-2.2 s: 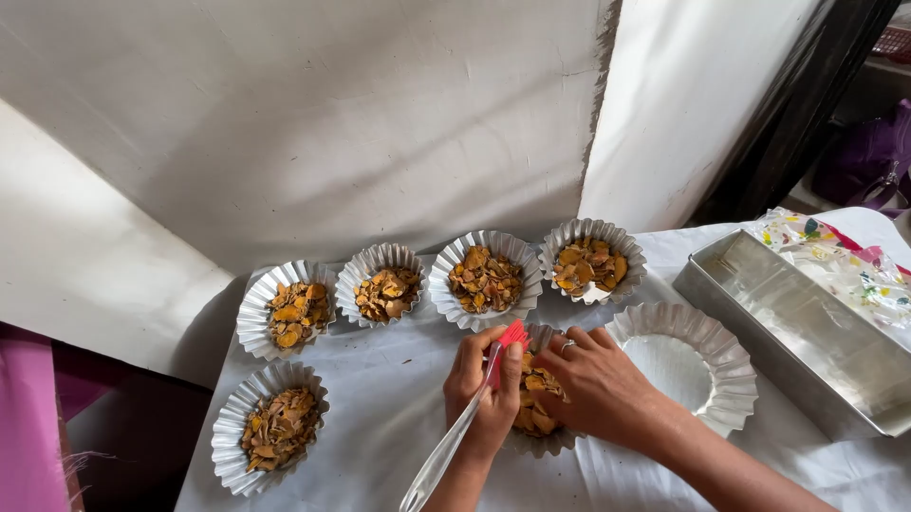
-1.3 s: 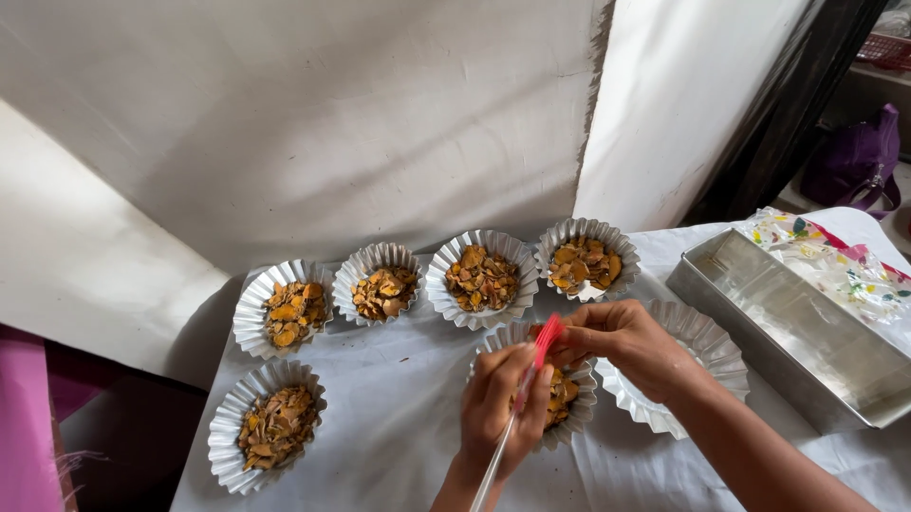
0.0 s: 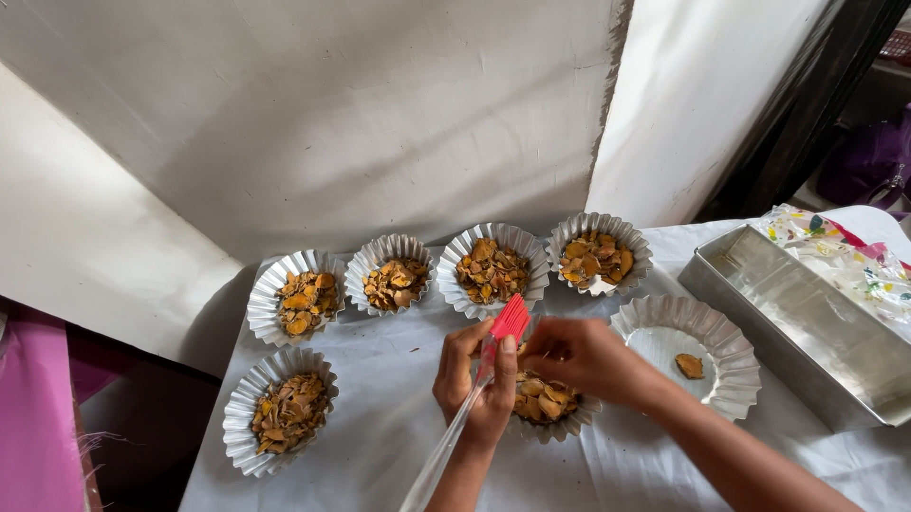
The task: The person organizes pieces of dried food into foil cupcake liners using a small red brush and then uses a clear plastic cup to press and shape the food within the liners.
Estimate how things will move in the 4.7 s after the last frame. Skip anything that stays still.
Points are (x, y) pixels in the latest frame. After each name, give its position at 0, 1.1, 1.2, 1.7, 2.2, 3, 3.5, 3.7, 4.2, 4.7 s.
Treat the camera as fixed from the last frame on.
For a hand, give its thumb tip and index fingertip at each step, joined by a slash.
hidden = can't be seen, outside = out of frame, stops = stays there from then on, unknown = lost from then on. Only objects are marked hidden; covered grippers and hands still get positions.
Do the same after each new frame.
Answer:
red silicone brush with clear handle: (480, 384) (489, 382) (490, 383) (494, 389) (489, 412) (465, 401) (468, 400) (460, 405) (507, 413) (479, 403)
round orange dried slice: (524, 356) hidden hidden (683, 386) stops
brown dried slice: hidden hidden hidden (547, 394) (561, 350) (635, 355) (671, 389) stops
left hand: (507, 342)/(491, 326) (513, 341)/(499, 325) (513, 341)/(499, 325) (521, 343)/(506, 326) (526, 374)/(519, 359) (497, 350)/(489, 338) (500, 346)/(492, 335) (497, 349)/(492, 338) (537, 367)/(531, 355) (508, 350)/(500, 339)
right hand: (525, 366)/(529, 363) (580, 365)/(570, 357) (565, 389)/(575, 374) (527, 404)/(536, 404) (550, 353)/(544, 356) (644, 342)/(640, 354) (541, 369)/(558, 380) (552, 356)/(544, 355) (556, 350)/(556, 354) (576, 362)/(579, 347)

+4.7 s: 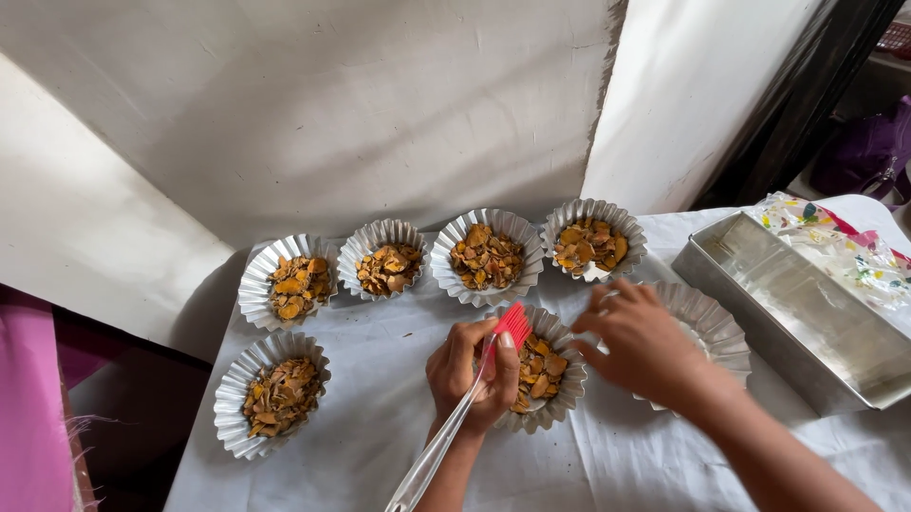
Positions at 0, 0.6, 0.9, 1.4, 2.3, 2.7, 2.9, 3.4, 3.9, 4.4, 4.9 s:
red silicone brush with clear handle: (473, 390) (472, 399) (490, 402) (478, 381) (455, 382) (476, 388) (489, 396) (489, 393) (491, 392) (492, 394) (525, 395)
small orange dried slice: hidden (547, 336) (550, 323) (635, 348) (635, 348) (635, 348) (635, 348) (635, 348) hidden hidden hidden
tan dried slice: hidden hidden hidden hidden hidden (554, 321) (549, 309) (651, 355) hidden hidden hidden
left hand: (503, 337)/(494, 326) (511, 350)/(506, 338) (519, 355)/(514, 346) (510, 328)/(501, 316) (491, 335)/(491, 327) (508, 335)/(501, 327) (517, 357)/(504, 341) (516, 343)/(508, 333) (518, 344)/(509, 334) (520, 348)/(511, 339) (555, 361)/(542, 344)
right hand: (570, 349)/(573, 335) (548, 335)/(545, 330) (555, 327)/(549, 324) (655, 327)/(641, 332) (532, 377)/(528, 367) (562, 329)/(558, 326) (561, 322)/(563, 325) (652, 349)/(662, 352) (547, 374)/(573, 359) (553, 345)/(560, 350) (557, 325)/(560, 334)

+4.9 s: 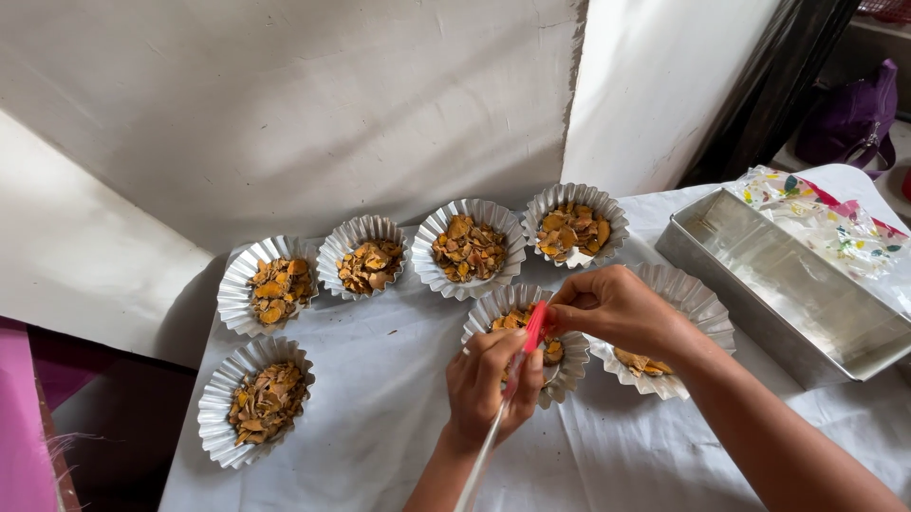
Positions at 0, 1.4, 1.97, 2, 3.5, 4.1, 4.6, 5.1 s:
red silicone brush with clear handle: (508, 391) (473, 385) (482, 390) (486, 387) (472, 388) (480, 386) (466, 378) (491, 398)
orange dried slice: hidden hidden hidden hidden (545, 316) (645, 338) hidden hidden
left hand: (538, 355)/(523, 337) (497, 334)/(485, 324) (505, 348)/(493, 331) (511, 346)/(499, 328) (494, 339)/(489, 335) (503, 334)/(492, 325) (485, 328)/(474, 318) (527, 350)/(515, 336)
right hand: (539, 317)/(544, 325) (543, 331)/(544, 329) (536, 303)/(538, 310) (536, 301)/(538, 309) (554, 309)/(551, 326) (661, 320)/(685, 325) (508, 354)/(509, 346) (543, 316)/(545, 319)

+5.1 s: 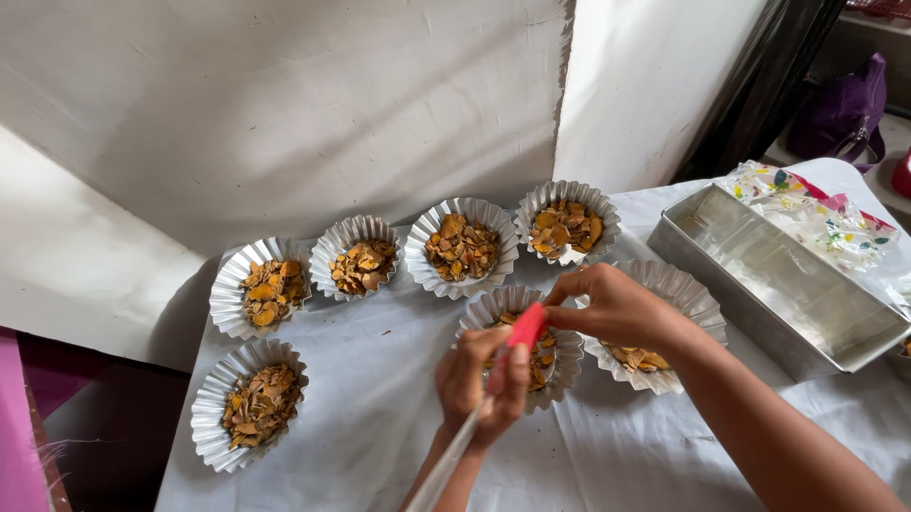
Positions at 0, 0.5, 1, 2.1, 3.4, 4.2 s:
red silicone brush with clear handle: (487, 398) (472, 384) (466, 383) (482, 391) (461, 394) (458, 385)
left hand: (522, 350)/(510, 336) (495, 326)/(486, 317) (488, 322)/(477, 311) (500, 338)/(493, 335) (486, 342)/(479, 335) (481, 334)/(475, 324)
right hand: (538, 314)/(540, 317) (612, 318)/(627, 317) (533, 343)/(531, 338) (584, 303)/(607, 315) (530, 330)/(531, 332) (573, 325)/(588, 319)

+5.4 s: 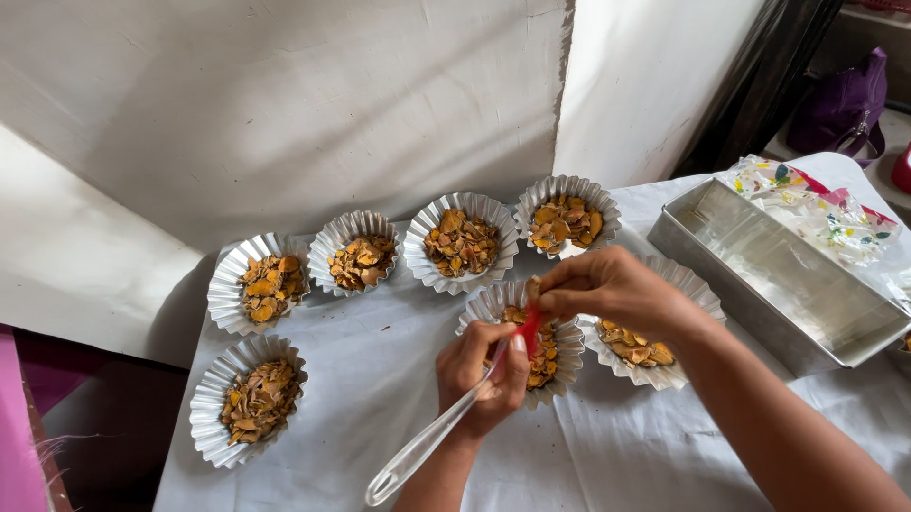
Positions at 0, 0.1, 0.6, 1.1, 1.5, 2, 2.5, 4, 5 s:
small tan dried slice: (534, 290) (562, 278) hidden hidden hidden hidden hidden hidden hidden
orange dried slice: hidden hidden hidden (532, 340) (547, 310) (627, 318) hidden hidden hidden
left hand: (518, 341)/(513, 334) (516, 341)/(513, 334) (482, 327)/(476, 319) (483, 332)/(479, 321) (494, 325)/(492, 324) (493, 324)/(490, 317) (491, 321)/(487, 315) (490, 323)/(485, 316) (521, 340)/(515, 326)
right hand: (543, 304)/(529, 299) (568, 295)/(553, 279) (535, 324)/(531, 327) (537, 334)/(532, 334) (555, 306)/(547, 310) (628, 313)/(652, 320) (529, 327)/(543, 323) (524, 330)/(544, 330) (535, 340)/(520, 299)

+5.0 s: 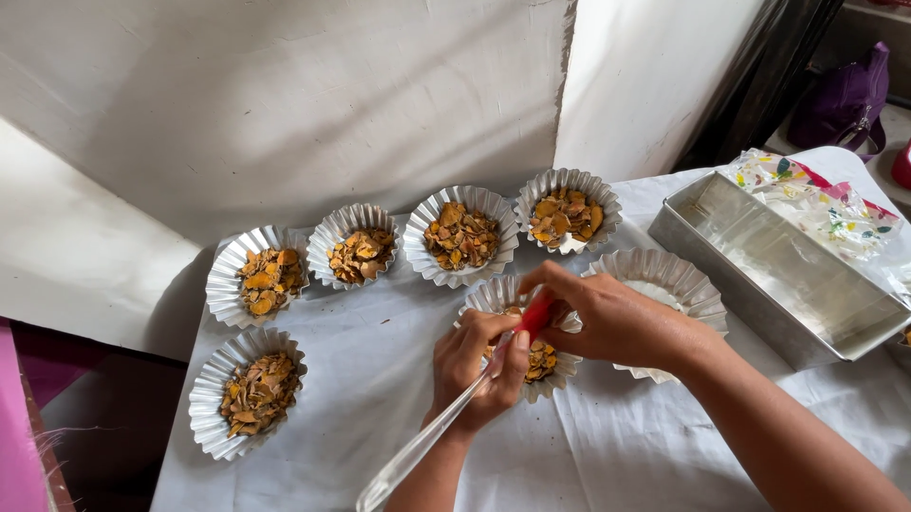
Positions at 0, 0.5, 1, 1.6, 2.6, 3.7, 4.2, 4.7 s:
red silicone brush with clear handle: (477, 384) (460, 371) (450, 375) (448, 375) (469, 386) (455, 385) (465, 391) (448, 374)
left hand: (521, 339)/(516, 325) (516, 334)/(515, 330) (495, 317)/(488, 306) (492, 313)/(486, 303) (493, 343)/(488, 330) (484, 318)/(484, 309) (498, 328)/(496, 320) (491, 327)/(494, 315)
right hand: (536, 338)/(521, 297) (564, 325)/(544, 294) (529, 353)/(533, 349) (525, 350)/(532, 346) (527, 302)/(517, 306) (517, 344)/(531, 335) (536, 308)/(532, 319) (539, 324)/(535, 320)

